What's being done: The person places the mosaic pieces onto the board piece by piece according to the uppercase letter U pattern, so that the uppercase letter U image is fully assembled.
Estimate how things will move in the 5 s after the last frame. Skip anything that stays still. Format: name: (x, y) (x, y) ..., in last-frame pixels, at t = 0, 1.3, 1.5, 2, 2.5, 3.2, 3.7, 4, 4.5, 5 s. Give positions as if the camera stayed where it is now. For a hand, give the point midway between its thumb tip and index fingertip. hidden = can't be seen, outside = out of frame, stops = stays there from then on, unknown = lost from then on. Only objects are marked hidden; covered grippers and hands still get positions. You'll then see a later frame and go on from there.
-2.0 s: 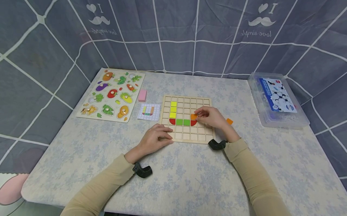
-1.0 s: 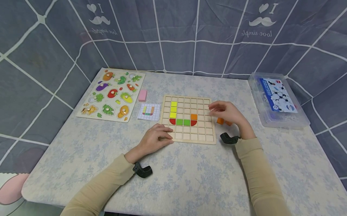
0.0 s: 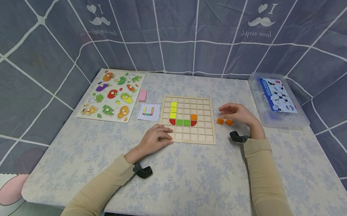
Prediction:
orange square mosaic tile: (220, 121) (220, 121) (220, 121) (220, 120) (220, 120) (220, 119) (219, 118) (217, 116) (210, 111) (199, 108)
right hand: (219, 113) (219, 117) (218, 118) (218, 119) (217, 119) (217, 118) (217, 117) (215, 115) (207, 110) (196, 108)

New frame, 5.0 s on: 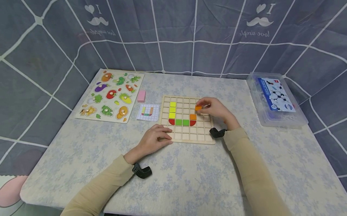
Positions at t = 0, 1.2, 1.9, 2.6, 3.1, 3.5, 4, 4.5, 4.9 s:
orange square mosaic tile: (227, 123) (227, 123) (227, 123) (228, 122) (228, 121) (228, 121) (228, 122) (222, 118) (208, 111)
right hand: (195, 108) (193, 110) (214, 114) (222, 118) (223, 119) (224, 120) (224, 120) (218, 118) (205, 111)

